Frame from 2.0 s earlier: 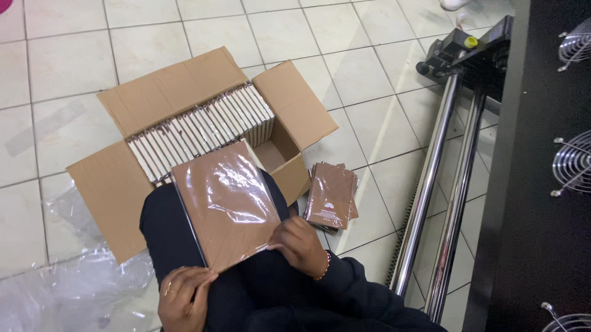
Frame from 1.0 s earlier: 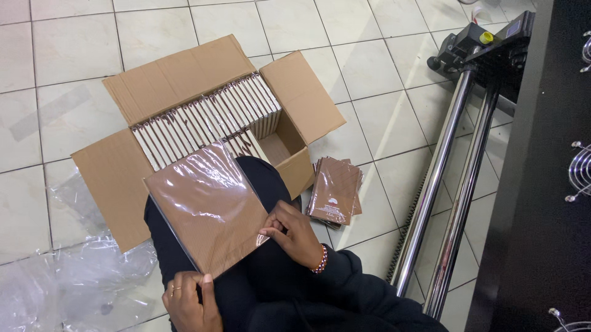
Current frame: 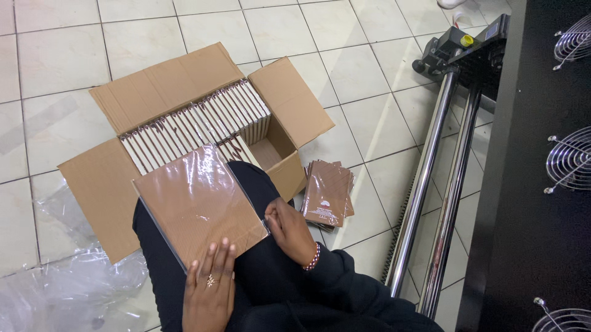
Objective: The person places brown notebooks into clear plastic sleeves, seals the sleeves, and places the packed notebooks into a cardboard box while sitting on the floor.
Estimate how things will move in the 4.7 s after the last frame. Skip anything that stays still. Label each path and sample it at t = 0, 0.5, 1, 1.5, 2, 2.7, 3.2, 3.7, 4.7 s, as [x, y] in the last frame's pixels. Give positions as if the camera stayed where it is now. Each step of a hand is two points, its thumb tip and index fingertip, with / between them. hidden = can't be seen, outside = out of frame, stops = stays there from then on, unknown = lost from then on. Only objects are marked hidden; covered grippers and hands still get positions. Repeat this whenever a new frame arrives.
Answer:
brown notebook in clear sleeve: [201, 207] [200, 207] [200, 211] [205, 201] [224, 223] [263, 270] [247, 236] [236, 229] [343, 179]
left hand: [232, 273]/[235, 245] [226, 271]/[206, 246] [236, 274]/[224, 246] [216, 258]/[217, 228] [221, 286]/[232, 267] [250, 293]/[243, 281] [246, 263]/[233, 244] [248, 253]/[231, 241] [250, 247]/[254, 244]
right hand: [266, 216]/[269, 217] [230, 292]/[219, 249] [231, 284]/[227, 244] [237, 275]/[232, 236] [272, 248]/[256, 242] [309, 247]/[300, 235] [276, 229]/[274, 205] [267, 239]/[268, 222] [349, 191]/[355, 191]

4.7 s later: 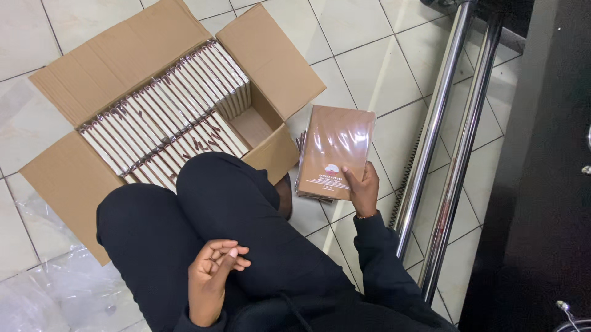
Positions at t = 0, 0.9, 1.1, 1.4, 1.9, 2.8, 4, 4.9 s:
brown notebook in clear sleeve: [336, 153] [322, 163] stops
brown notebook with logo: [231, 132] [231, 132] [231, 132] [232, 125] [223, 121] [174, 259] [197, 289] [201, 285]
left hand: [234, 249]/[239, 244] [226, 249]/[232, 243] [224, 249]/[231, 243] [223, 250]/[229, 244] [225, 249]/[232, 242] [182, 287]/[157, 264] outside [122, 325]/[126, 324]
right hand: [344, 167]/[351, 165] [282, 157]/[284, 147] [239, 140]/[246, 127] [239, 132]/[244, 129] [241, 132]/[242, 122] outside/[187, 331] [200, 271]/[189, 243] [198, 264]/[189, 238]

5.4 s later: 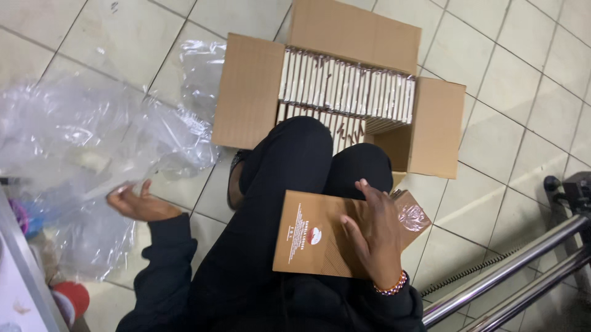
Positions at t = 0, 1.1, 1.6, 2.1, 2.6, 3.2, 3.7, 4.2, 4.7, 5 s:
brown notebook with logo: [331, 234] [353, 244] stops
clear plastic sleeve: [115, 184] [377, 211] [368, 215] [368, 217] [371, 220] [345, 236] [348, 233] [383, 242] [403, 231] [401, 212]
clear plastic sleeve: [115, 184] [373, 214] [348, 219] [346, 218] [349, 224] [319, 211] [325, 213] [262, 168] [188, 155] [154, 154]
left hand: [128, 189]/[129, 188] [323, 277]/[335, 274] [325, 265]/[346, 255] [322, 260]/[335, 254] [319, 282]/[327, 259] [338, 280]/[345, 226] [348, 276]/[343, 227] [255, 201]/[269, 195] [156, 167]/[173, 162] [133, 163]/[127, 157]
right hand: [342, 216]/[362, 184] [417, 240]/[401, 208] [376, 229]/[371, 223] [385, 229]/[378, 228] [379, 233]/[376, 241] [358, 291]/[340, 280] [355, 271]/[338, 265] [407, 271]/[382, 266] [436, 248]/[430, 249] [433, 242]/[427, 237]

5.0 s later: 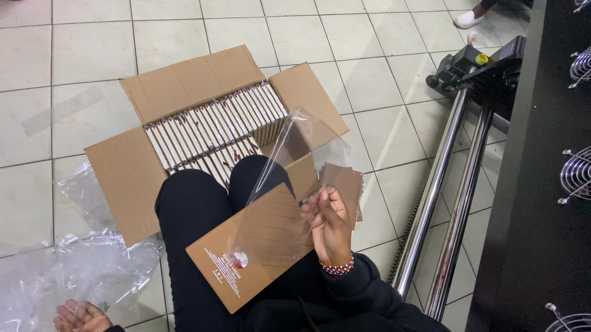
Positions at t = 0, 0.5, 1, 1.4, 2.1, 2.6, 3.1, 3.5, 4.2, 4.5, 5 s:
clear plastic sleeve: [288, 189] [276, 202] [272, 205] [266, 200] [234, 215] [242, 220] [235, 232] [241, 218] [320, 278] [299, 285] [314, 208]
right hand: [324, 194]/[320, 193] [306, 200]/[311, 193] [304, 201]/[310, 193] [293, 210]/[302, 207] [304, 206]/[309, 202] [307, 204]/[312, 196] [309, 204]/[314, 188] [246, 264]/[245, 260] [300, 270]/[282, 252] [290, 263]/[280, 250] [282, 229]/[293, 221]

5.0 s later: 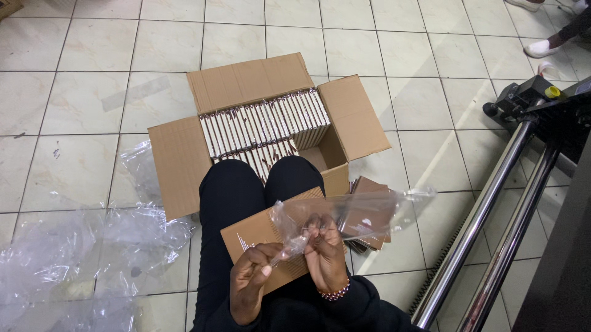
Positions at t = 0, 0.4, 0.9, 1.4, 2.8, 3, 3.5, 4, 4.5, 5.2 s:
brown notebook with logo: [283, 240] [283, 240] [283, 240] [283, 240] [286, 242] [295, 256] [318, 257] [318, 247] stops
clear plastic sleeve: [346, 217] [318, 224] [319, 204] [319, 204] [220, 194] [226, 188] [232, 183] [228, 191] [224, 187] [230, 192]
left hand: [268, 266]/[269, 270] [282, 270]/[283, 242] [275, 273]/[273, 274] [232, 294]/[218, 261] [199, 219]/[208, 210] [247, 221]/[247, 212] [254, 215]/[259, 209] [253, 221]/[257, 208] [246, 210]/[254, 207] [255, 225]/[258, 211]
right hand: [311, 232]/[322, 226] [301, 237]/[314, 240] [303, 234]/[314, 236] [316, 224]/[321, 225] [314, 219]/[321, 205] [323, 233]/[322, 209] [353, 228]/[347, 206] [355, 225]/[350, 207] [350, 225]/[345, 206] [353, 224]/[345, 209]

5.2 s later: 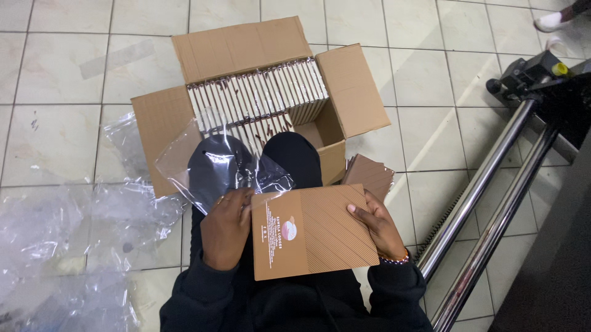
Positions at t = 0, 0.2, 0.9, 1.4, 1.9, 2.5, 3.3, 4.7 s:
brown notebook with logo: [312, 231] [310, 231] [289, 221] [287, 201] [283, 201] [271, 196] [265, 197] [271, 193]
clear plastic sleeve: [222, 171] [231, 175] [223, 180] [223, 167] [220, 166] [219, 156] [220, 152] [218, 112]
left hand: [248, 205]/[251, 191] [246, 202]/[247, 198] [235, 214]/[239, 198] [227, 206]/[226, 199] [217, 204]/[221, 201] [197, 197]/[207, 200] [190, 201]/[198, 205] [254, 189]/[257, 180]
right hand: [350, 205]/[342, 189] [348, 202]/[340, 189] [334, 201]/[329, 183] [335, 197]/[332, 184] [316, 219]/[316, 194] [308, 221]/[309, 197] [296, 230]/[305, 203] [282, 242]/[305, 210]

